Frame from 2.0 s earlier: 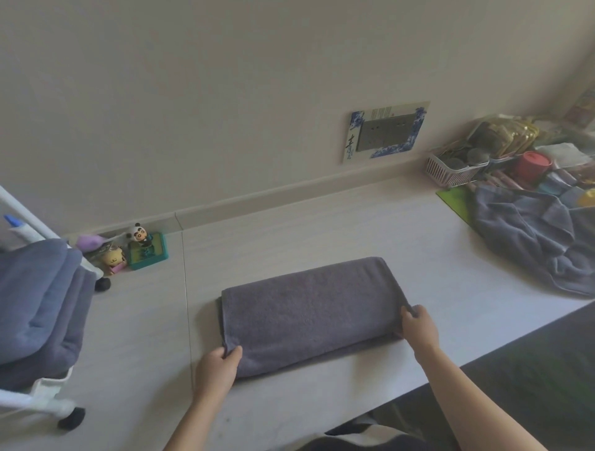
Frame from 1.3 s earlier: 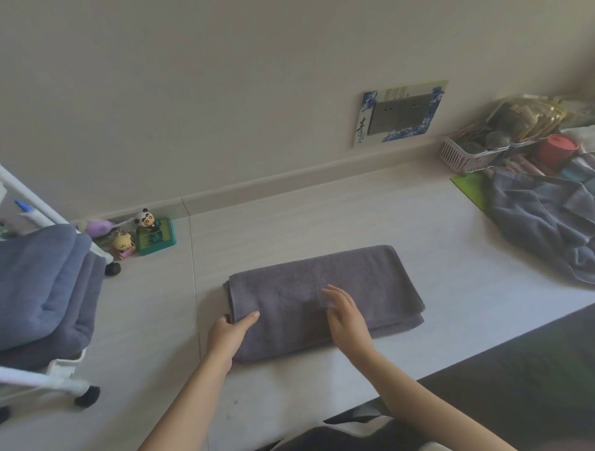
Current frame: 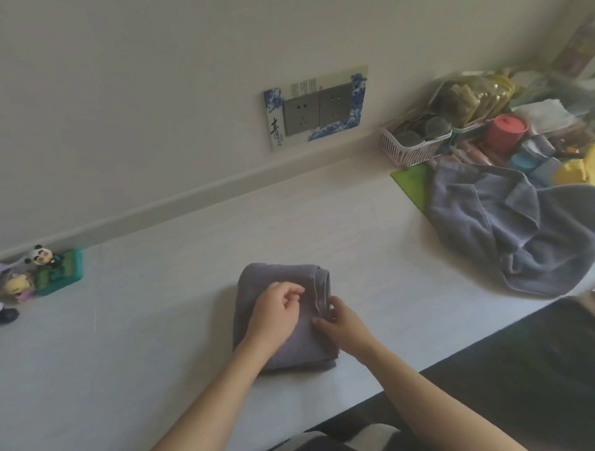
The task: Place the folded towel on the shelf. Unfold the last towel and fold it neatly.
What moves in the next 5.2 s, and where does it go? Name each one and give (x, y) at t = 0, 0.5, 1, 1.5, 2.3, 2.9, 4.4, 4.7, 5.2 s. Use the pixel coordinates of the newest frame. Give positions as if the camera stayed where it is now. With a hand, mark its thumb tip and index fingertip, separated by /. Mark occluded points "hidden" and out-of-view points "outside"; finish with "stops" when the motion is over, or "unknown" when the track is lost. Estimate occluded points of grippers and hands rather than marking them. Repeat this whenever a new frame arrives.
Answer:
gray-purple towel: (284, 318) (285, 321) (285, 321) (256, 332) outside outside outside stops
left hand: (286, 294)/(298, 283) (303, 295)/(293, 263) (285, 310)/(275, 280) (226, 319)/(231, 319) outside outside outside (171, 208)/(171, 200) (435, 208)/(442, 208)
right hand: (312, 318)/(317, 308) (311, 303)/(307, 273) (305, 301)/(314, 274) (265, 303)/(274, 312) outside outside outside (217, 202)/(212, 184) (478, 218)/(486, 208)

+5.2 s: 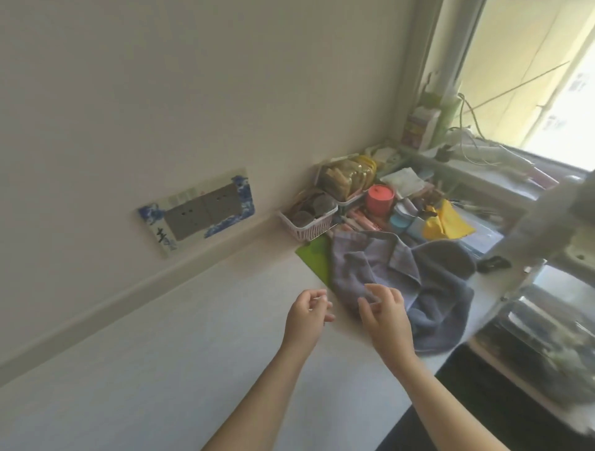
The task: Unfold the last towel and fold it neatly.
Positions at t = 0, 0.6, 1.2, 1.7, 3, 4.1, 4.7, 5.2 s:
gray-purple towel: (409, 284) (403, 277) (316, 329) outside outside outside outside outside
left hand: (323, 296)/(330, 295) (382, 258)/(380, 260) (153, 324)/(163, 329) outside outside outside outside outside/(153, 446)
right hand: (362, 299)/(368, 287) (412, 268)/(414, 267) (211, 335)/(220, 340) outside (17, 402)/(28, 399) outside outside (198, 440)/(213, 411)

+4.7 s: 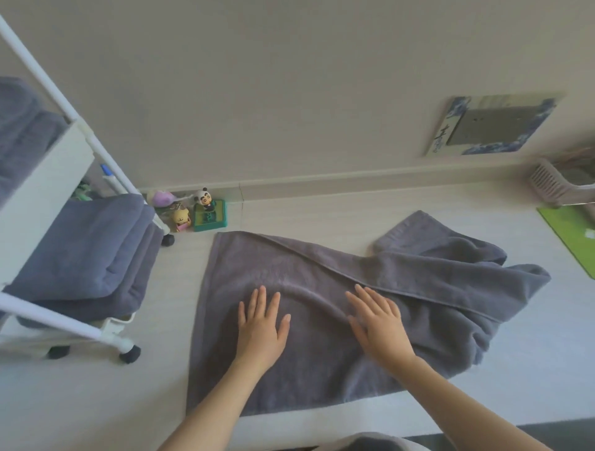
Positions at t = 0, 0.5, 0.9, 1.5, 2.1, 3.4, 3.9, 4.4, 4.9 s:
gray-purple towel: (353, 316) (353, 316) (375, 295) (399, 293) (429, 285) (581, 248) (481, 262) (481, 262) (416, 291)
left hand: (288, 314)/(277, 286) (416, 298)/(406, 288) (508, 286)/(490, 264) (435, 206)/(447, 217) (431, 205)/(431, 219) outside/(584, 181) (571, 238)/(556, 235) (486, 289)/(461, 280) (407, 311)/(381, 298)
right hand: (353, 315)/(351, 297) (459, 304)/(458, 293) (513, 283)/(504, 269) (526, 255)/(494, 255) (533, 228)/(533, 228) outside outside outside (543, 322)/(551, 302)

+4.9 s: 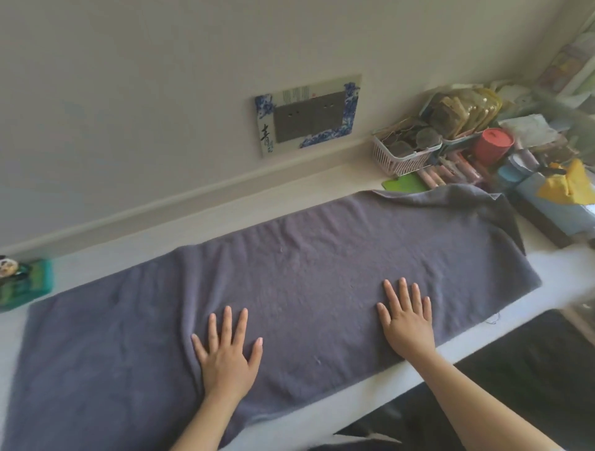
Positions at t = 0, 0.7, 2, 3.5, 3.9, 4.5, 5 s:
gray-purple towel: (260, 312) (220, 345) (377, 255) (337, 300) (268, 357) (240, 350) (238, 346)
left hand: (256, 335)/(241, 322) (223, 364)/(215, 324) (488, 237)/(485, 236) (339, 175)/(339, 166) (151, 272)/(157, 256) (111, 328)/(121, 308) (134, 340)/(133, 325)
right hand: (379, 302)/(387, 279) (337, 333)/(345, 309) (503, 258)/(508, 265) (394, 239)/(409, 239) (134, 384)/(150, 380) (109, 437)/(126, 418) (134, 446)/(141, 423)

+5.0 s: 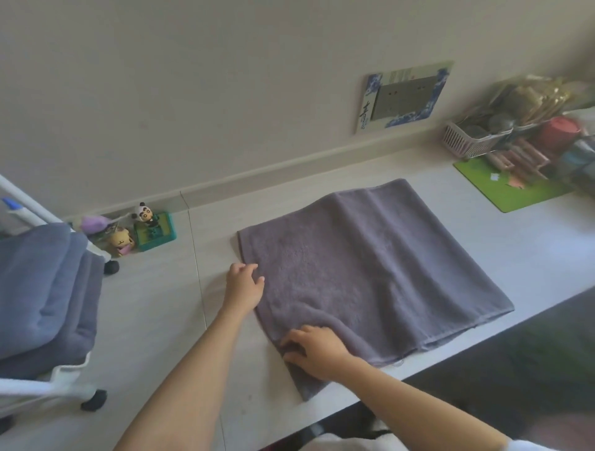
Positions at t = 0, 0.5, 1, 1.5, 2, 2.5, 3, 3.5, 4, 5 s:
gray-purple towel: (363, 279) (377, 259) (370, 273) (377, 278) (374, 278) (371, 282) (342, 286) (336, 276) (336, 274) (342, 268)
left hand: (261, 276)/(254, 266) (293, 308)/(284, 311) (270, 277)/(249, 271) (265, 268)/(253, 270) (249, 277)/(247, 278) (313, 312)/(295, 292) (298, 283)/(276, 267) (300, 261)/(278, 246) (315, 240)/(300, 230) (312, 240)/(298, 229)
right hand: (287, 350)/(284, 337) (366, 330)/(362, 322) (370, 340)/(369, 335) (356, 319)/(354, 299) (354, 320)/(353, 301) (330, 347)/(333, 313) (347, 289)/(340, 282) (360, 239)/(360, 223) (392, 208)/(408, 198) (395, 185)/(398, 189)

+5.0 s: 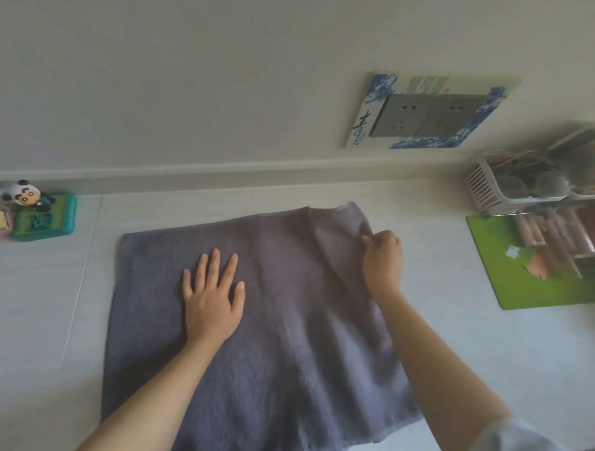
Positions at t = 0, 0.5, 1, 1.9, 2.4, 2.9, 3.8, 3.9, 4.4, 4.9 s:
gray-purple towel: (265, 330) (272, 321) (263, 318) (269, 304) (270, 311) (269, 324) (240, 330) (240, 334) (268, 323) (263, 318)
left hand: (238, 283)/(230, 259) (249, 282)/(236, 260) (288, 258)/(279, 232) (289, 259)/(272, 234) (293, 265)/(281, 244) (307, 303)/(295, 276) (291, 341)/(286, 296) (291, 342)/(287, 297) (292, 344)/(280, 308) (332, 396)/(336, 352)
right hand: (371, 237)/(374, 243) (384, 229)/(391, 233) (339, 242)/(350, 237) (409, 208)/(408, 217) (407, 257)/(409, 268) (430, 319)/(425, 342) (312, 372)/(326, 386) (325, 373)/(335, 391) (461, 399)/(455, 412) (431, 398)/(439, 399)

